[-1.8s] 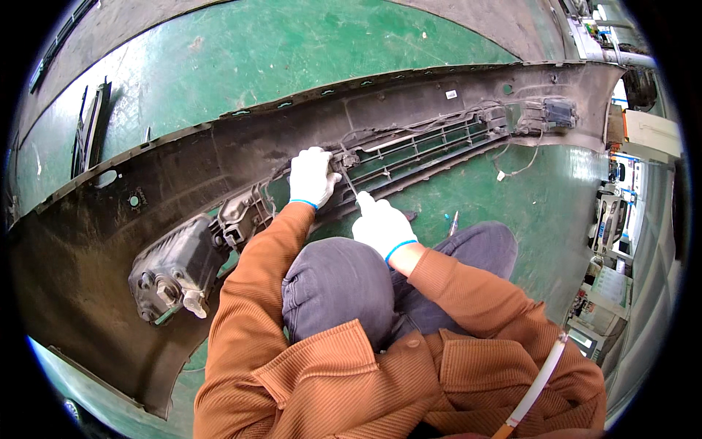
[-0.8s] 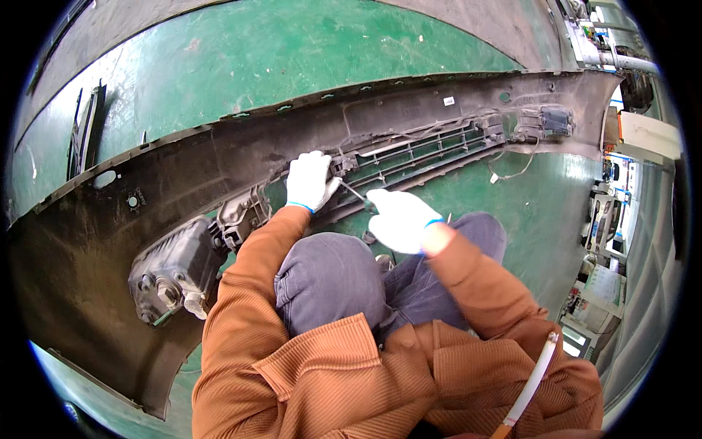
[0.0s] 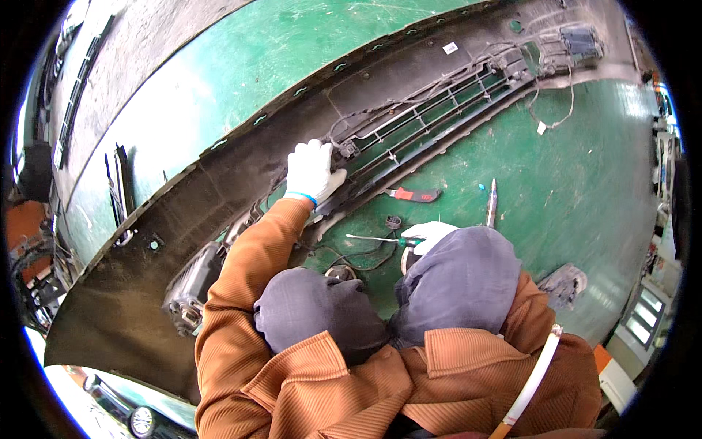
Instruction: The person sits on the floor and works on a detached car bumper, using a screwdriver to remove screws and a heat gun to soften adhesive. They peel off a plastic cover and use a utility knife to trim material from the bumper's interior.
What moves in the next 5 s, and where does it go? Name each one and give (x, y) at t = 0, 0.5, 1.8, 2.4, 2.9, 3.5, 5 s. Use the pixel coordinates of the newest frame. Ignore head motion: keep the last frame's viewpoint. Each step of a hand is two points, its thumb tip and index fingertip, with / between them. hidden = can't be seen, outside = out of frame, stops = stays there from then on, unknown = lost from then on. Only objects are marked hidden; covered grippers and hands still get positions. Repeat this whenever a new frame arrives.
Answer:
green-handled screwdriver: (389, 240) (371, 239) stops
small black sensor with plastic cover: (343, 149) (343, 149) (338, 157) (334, 160) stops
left hand: (346, 173)/(328, 146) (349, 158)/(337, 142) (332, 175)/(319, 151) (338, 172)/(325, 150) (336, 173)/(325, 151) (338, 172)/(324, 150) (308, 170)/(337, 163)
right hand: (418, 252)/(403, 237) (400, 249)/(390, 235) (350, 161)/(357, 160) (343, 159)/(348, 159) (338, 163)/(340, 169) (339, 162)/(340, 158) (364, 148)/(356, 154)

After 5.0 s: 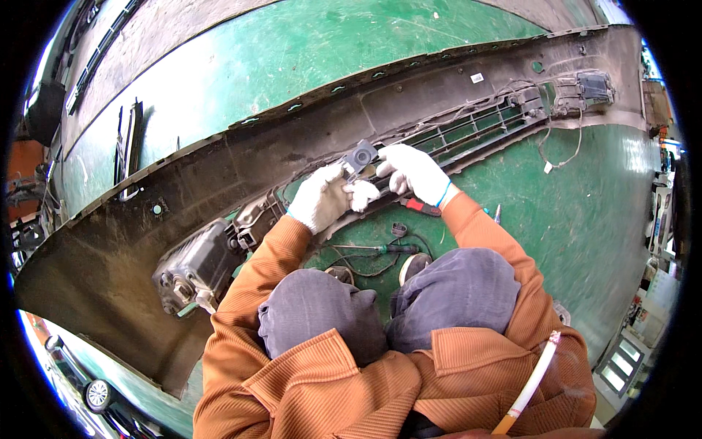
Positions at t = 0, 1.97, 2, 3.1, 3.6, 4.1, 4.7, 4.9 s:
red utility knife: (419, 206) (398, 181) (399, 181) (381, 187) stops
small black sensor with plastic cover: (360, 157) (348, 160) (349, 160) (350, 165) (350, 169) (351, 168) (349, 168) (351, 172)
left hand: (339, 162)/(365, 163) (332, 144)/(350, 139) (334, 145)/(351, 139) (341, 145)/(357, 151) (343, 150)/(357, 157) stops
right hand: (392, 154)/(382, 159) (397, 202)/(391, 167) (397, 202)/(391, 168) (377, 203)/(395, 186) (376, 204)/(377, 188) (377, 203)/(376, 190) (377, 201)/(382, 188) (377, 199)/(383, 185)

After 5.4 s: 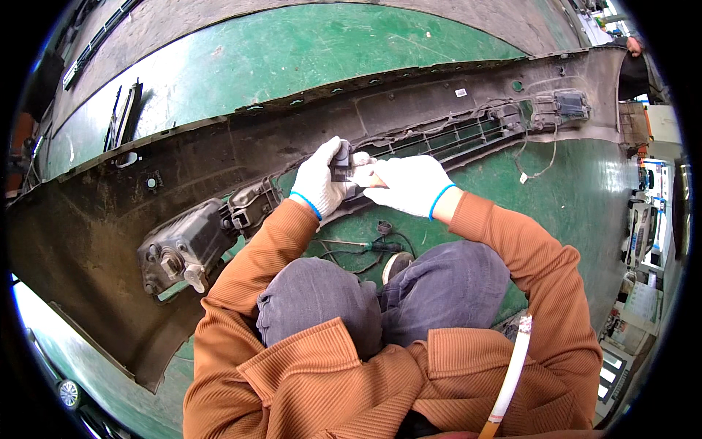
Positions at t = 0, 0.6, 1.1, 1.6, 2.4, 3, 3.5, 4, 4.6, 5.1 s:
red utility knife: (375, 180) (374, 183) (375, 183) (374, 183) (384, 176) (378, 170) (377, 168) (375, 162) (394, 156) (393, 157)
small black sensor with plastic cover: (341, 157) (341, 160) (344, 163) (345, 164) (350, 144) (356, 139) (358, 137) (351, 131) (337, 144) (342, 143)
left hand: (334, 138)/(349, 144) (336, 143)/(350, 148) (340, 146)/(352, 151) (341, 148)/(353, 152) (302, 129)/(355, 119) (309, 123)/(358, 118) (317, 125)/(359, 120) (318, 123)/(348, 116) (352, 160)/(342, 115) (342, 148)/(341, 114)
right hand: (371, 192)/(383, 176) (371, 193)/(388, 181) (371, 194)/(389, 182) (371, 193)/(387, 182) (374, 192)/(389, 182) (368, 184)/(386, 176) (366, 178)/(378, 174) (363, 174)/(375, 164) (380, 166)/(388, 158) (388, 167)/(385, 166)

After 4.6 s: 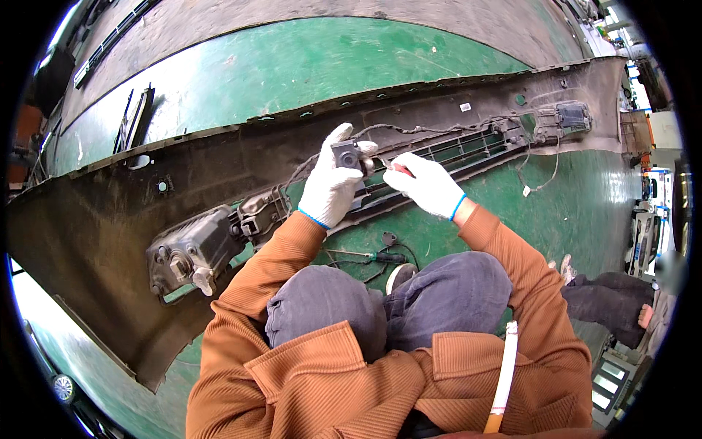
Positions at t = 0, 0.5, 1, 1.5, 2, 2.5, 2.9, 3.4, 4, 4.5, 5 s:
red utility knife: (400, 169) (400, 170) (412, 231) (456, 245) (520, 208) (504, 134) (499, 125) (403, 123) (314, 214) (329, 190) (342, 170)
yellow heat gun: hidden hidden (472, 269) (472, 269) (472, 269) (453, 278) (496, 260) (612, 232) (627, 177) (545, 132) (547, 140)
small black sensor with plastic cover: (347, 156) (351, 156) (332, 157) hidden hidden hidden hidden hidden hidden hidden hidden
left hand: (361, 172)/(352, 129) (352, 160)/(350, 127) (334, 158)/(335, 135) (425, 155)/(422, 142) (513, 227)/(506, 232) (503, 155)/(495, 160) (503, 147)/(498, 150) (418, 144)/(414, 144) (345, 245)/(341, 248) (353, 274)/(346, 279) (366, 184)/(357, 192)
right hand: (387, 178)/(394, 171) (395, 180)/(392, 179) (408, 241)/(410, 241) (446, 241)/(446, 242) (512, 230)/(505, 226) (431, 274)/(428, 283) (487, 270)/(486, 272) (598, 243)/(597, 244) (612, 182)/(613, 182) (547, 154)/(548, 150) (546, 161)/(549, 157)

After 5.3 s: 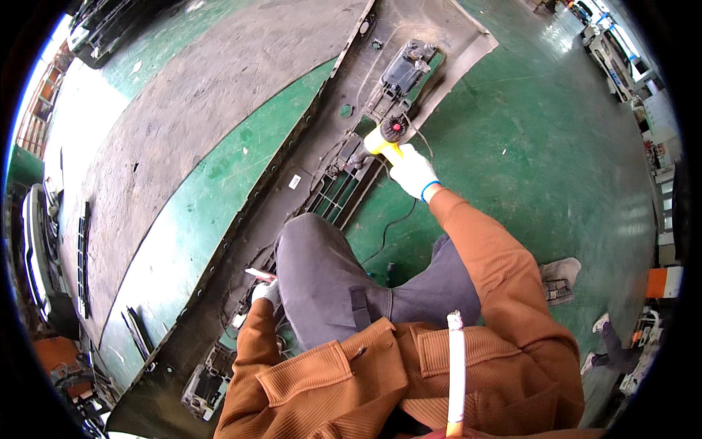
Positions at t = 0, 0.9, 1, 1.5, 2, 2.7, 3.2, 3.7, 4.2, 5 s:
red utility knife: (263, 275) (264, 259) stops
yellow heat gun: (381, 140) (352, 106) (358, 107) (387, 109) (385, 113) (379, 123) stops
lit cigarette: hidden hidden hidden hidden (424, 170) (337, 168) (319, 168) stops
left hand: (282, 276)/(279, 280) (392, 174)/(382, 162) (399, 174)/(389, 164) (407, 193)/(407, 192) (298, 219)/(427, 171) (290, 145)/(282, 145) (295, 147)/(288, 146) stops
right hand: (402, 168)/(407, 155) (379, 149)/(385, 135) (382, 152)/(388, 138) (399, 159)/(405, 140) (404, 161)/(409, 144) stops

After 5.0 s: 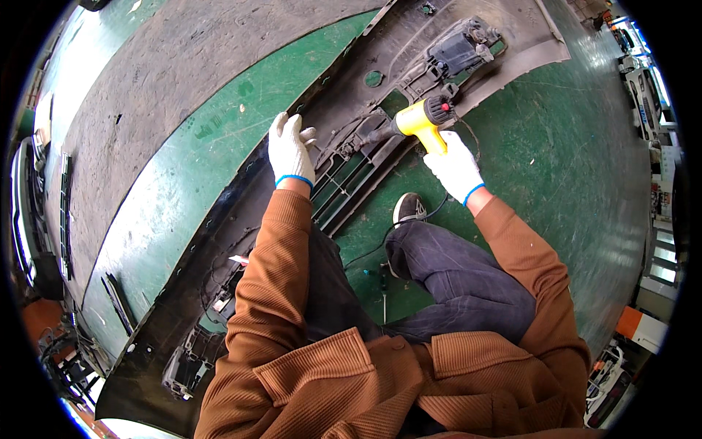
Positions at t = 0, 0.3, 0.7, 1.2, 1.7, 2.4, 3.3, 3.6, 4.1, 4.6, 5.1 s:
yellow heat gun: (416, 119) (416, 119) (416, 119) (417, 120) (418, 119) (420, 121) (421, 121) (429, 122) (434, 126) (419, 120) (416, 120)

